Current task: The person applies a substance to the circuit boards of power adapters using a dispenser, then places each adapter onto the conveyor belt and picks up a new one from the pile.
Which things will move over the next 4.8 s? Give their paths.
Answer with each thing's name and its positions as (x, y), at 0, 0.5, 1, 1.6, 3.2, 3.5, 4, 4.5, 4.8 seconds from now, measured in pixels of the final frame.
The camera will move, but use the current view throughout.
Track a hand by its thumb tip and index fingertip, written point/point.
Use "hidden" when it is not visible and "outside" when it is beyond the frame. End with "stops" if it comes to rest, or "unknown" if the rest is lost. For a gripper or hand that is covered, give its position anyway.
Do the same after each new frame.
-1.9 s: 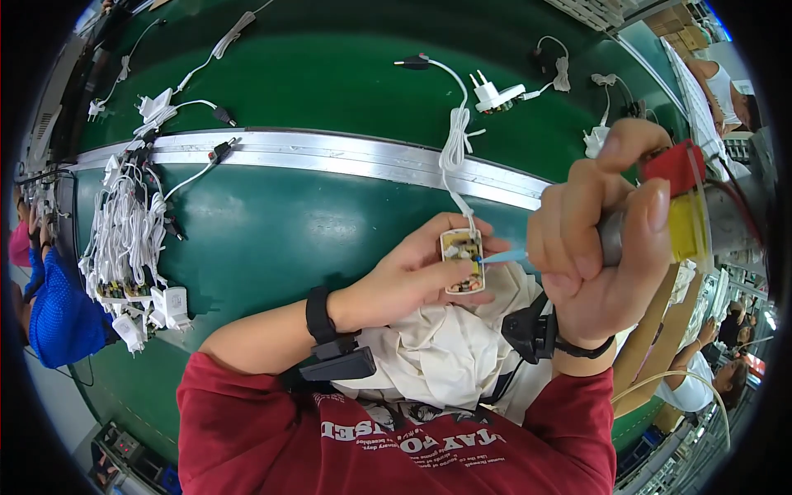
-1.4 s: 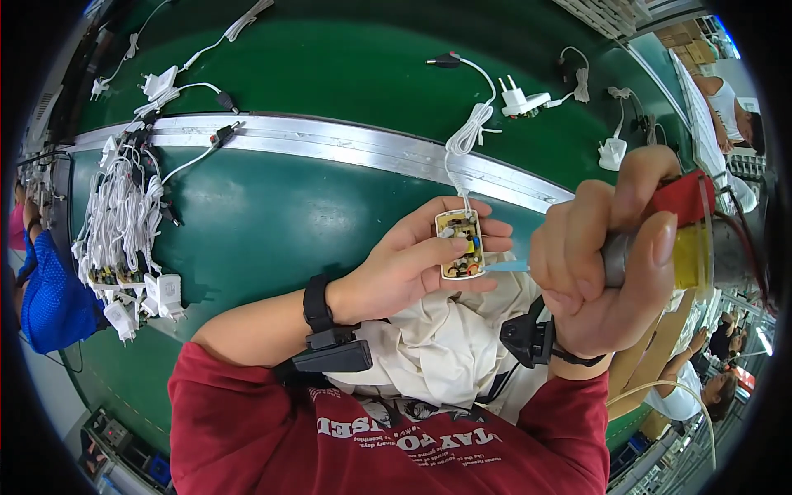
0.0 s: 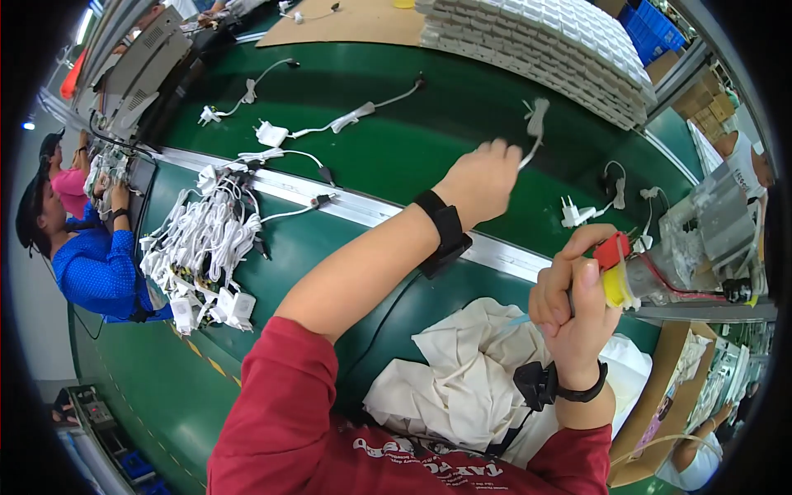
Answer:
glue dispenser with blue nozzle: (619, 283) (609, 274) (599, 257) (584, 236) (562, 250) (544, 252) (562, 245) (570, 254) (572, 256)
white power adapter with cord: (271, 134) (282, 129) (395, 162) (479, 307) (466, 280) (467, 279) (470, 277) (494, 163) (492, 182)
left hand: (515, 185)/(524, 156) (292, 122)/(306, 106) (390, 136)/(407, 140) (487, 317)/(506, 290) (465, 275)/(490, 265) (455, 262)/(492, 263) (460, 259)/(496, 262) (509, 177)/(517, 155) (419, 144)/(429, 122)
right hand: (598, 260)/(574, 252) (579, 251)/(565, 242) unknown

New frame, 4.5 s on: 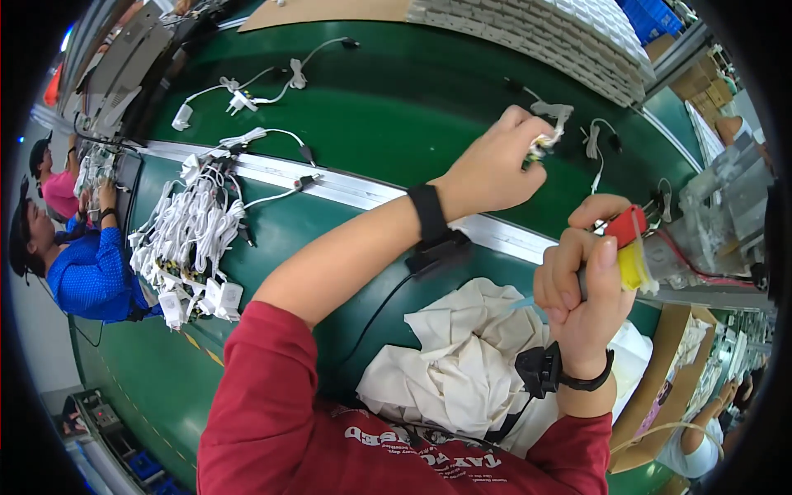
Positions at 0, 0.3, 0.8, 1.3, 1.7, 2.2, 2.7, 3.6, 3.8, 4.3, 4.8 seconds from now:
glue dispenser with blue nozzle: (631, 265) (632, 267) (636, 258) (639, 250) (637, 239) (626, 247) (619, 257) (605, 257) (592, 262) (619, 252) (605, 255)
white power adapter with cord: (535, 148) (532, 170) (532, 170) (532, 170) (532, 170) (532, 170) (532, 170) (532, 170) (532, 170) (532, 170) hidden
white power adapter with cord: (240, 101) (240, 101) (255, 92) (435, 193) (495, 305) (488, 294) (481, 283) (487, 280) (486, 282) (490, 283) (545, 129)
left hand: (539, 163)/(546, 140) (433, 122)/(446, 97) (262, 94)/(264, 77) (456, 184)/(448, 170) (502, 311)/(520, 280) unknown

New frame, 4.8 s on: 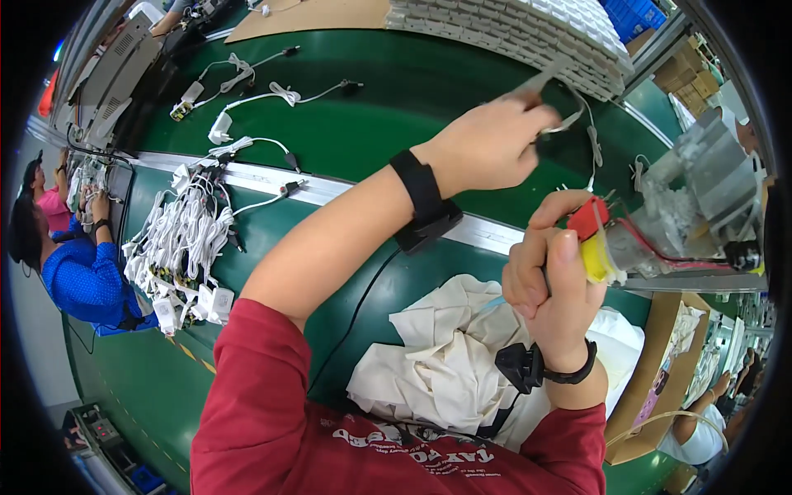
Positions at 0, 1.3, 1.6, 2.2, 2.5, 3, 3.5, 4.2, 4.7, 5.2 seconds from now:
glue dispenser with blue nozzle: (596, 256) (598, 232) (607, 215) (587, 221) (592, 219) (580, 231) (568, 233) (571, 218) (581, 227) (580, 223)
white power adapter with cord: (535, 136) (503, 162) (503, 162) (503, 162) (503, 162) (503, 162) (503, 162) (503, 162) hidden hidden
white power adapter with cord: (220, 127) (432, 224) (471, 289) (470, 298) (466, 293) (460, 273) (469, 275) (469, 271) (520, 120) (518, 172)
left hand: (530, 155)/(547, 120) (452, 219)/(452, 208) (477, 292)/(489, 269) (471, 305)/(492, 273) (471, 300)/(490, 269) (462, 271)/(481, 250) (463, 266)/(487, 248) (462, 263)/(486, 246) (536, 136)/(541, 113) (411, 98)/(408, 72)
right hand: (568, 228)/(540, 218) (568, 197)/(542, 196) (577, 177)/(550, 178) (560, 185)/(545, 200) (561, 185)/(542, 185) (558, 192)/(539, 209) (545, 208)/(525, 207) (552, 191)/(523, 189) (556, 193)/(523, 190) (549, 192)/(525, 189)

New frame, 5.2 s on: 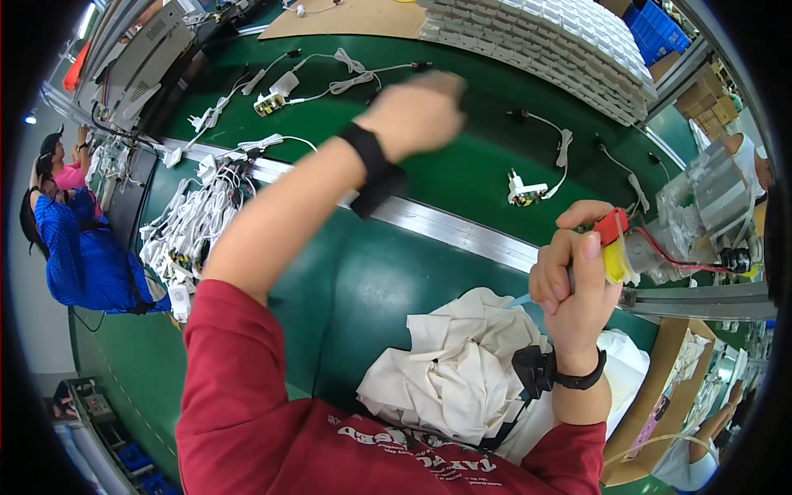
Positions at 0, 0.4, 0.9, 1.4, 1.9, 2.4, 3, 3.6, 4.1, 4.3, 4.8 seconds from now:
glue dispenser with blue nozzle: (615, 260) (607, 261) (610, 254) (635, 243) (623, 245) (627, 251) (613, 258) (596, 263) (620, 259) (613, 266) (606, 265)
white power adapter with cord: (269, 104) (273, 102) (404, 7) (495, 285) (493, 311) (492, 296) (488, 285) (493, 286) (501, 285) (535, 224) (551, 215)
left hand: (453, 115)/(452, 88) (276, 112)/(272, 92) (384, 1)/(402, 2) (503, 278)/(513, 263) (500, 318)/(519, 291) (498, 305)/(515, 281) (495, 288)/(513, 270) (490, 277)/(518, 272) (498, 277)/(522, 270) (546, 228)/(558, 205) (555, 214)/(570, 191)
right hand: (591, 229)/(567, 222) (578, 229)/(556, 223) (583, 223)/(558, 221) (614, 207)/(585, 203) (604, 206)/(582, 222) (607, 214)/(581, 227) (606, 229)/(575, 231) (583, 246)/(556, 240) (611, 233)/(572, 217) (596, 234)/(560, 221) (582, 235)/(558, 225)

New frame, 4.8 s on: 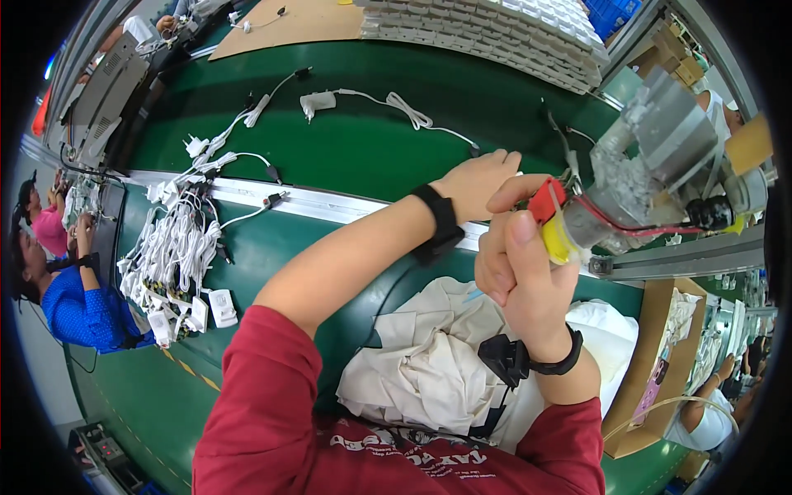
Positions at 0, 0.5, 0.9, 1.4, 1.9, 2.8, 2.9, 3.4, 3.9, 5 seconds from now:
glue dispenser with blue nozzle: (558, 239) (553, 236) (593, 207) (577, 211) (580, 219) (546, 245) (539, 246) (568, 232) (558, 241) (557, 238)
white power adapter with cord: (496, 194) (512, 182) (512, 182) (512, 182) (512, 182) (512, 182) (512, 182) hidden hidden hidden
white power adapter with cord: (317, 103) (324, 109) (432, 267) (453, 287) (443, 273) (422, 258) (419, 257) (415, 251) hidden (398, 185)
white power adapter with cord: (150, 191) (150, 191) (150, 191) (150, 191) (150, 191) (150, 191) (150, 191) (150, 191) (150, 191) (168, 189)
left hand: (515, 194)/(529, 169) (339, 114)/(327, 101) (456, 265)/(457, 245) (468, 308)/(486, 270) (461, 293)/(478, 264) (447, 272)/(476, 254) (446, 272)/(477, 256) (454, 266)/(481, 249) (461, 151)/(460, 120) (191, 173)/(188, 168)
right hand: (523, 210)/(500, 203) (513, 207)/(494, 203) (559, 176)/(533, 174) (545, 178)/(528, 192) (542, 182)/(526, 200) (521, 213)/(501, 218) (511, 219)/(496, 225) (544, 209)/(511, 195) (530, 216)/(499, 206) (523, 211)/(497, 208)

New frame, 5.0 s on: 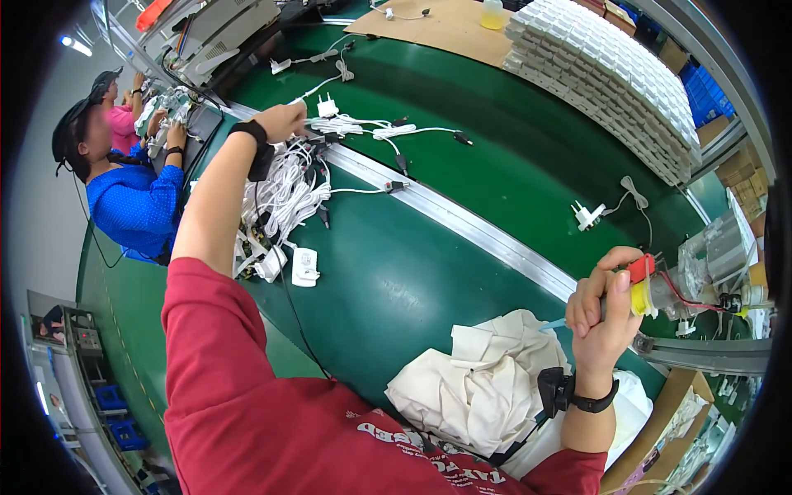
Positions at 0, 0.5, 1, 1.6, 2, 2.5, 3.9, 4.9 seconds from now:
white power adapter with cord: (280, 131) (187, 165) hidden hidden hidden hidden hidden hidden
white power adapter with cord: (327, 108) (327, 108) (327, 108) (270, 103) (471, 46) (526, 313) (523, 312) (545, 302)
left hand: (302, 126)/(300, 121) (202, 109)/(201, 114) (223, 163)/(237, 145) (268, 91)/(282, 94) (471, 30)/(489, 54) (539, 309)/(548, 297) (533, 303)/(549, 286) (549, 291)/(564, 273)

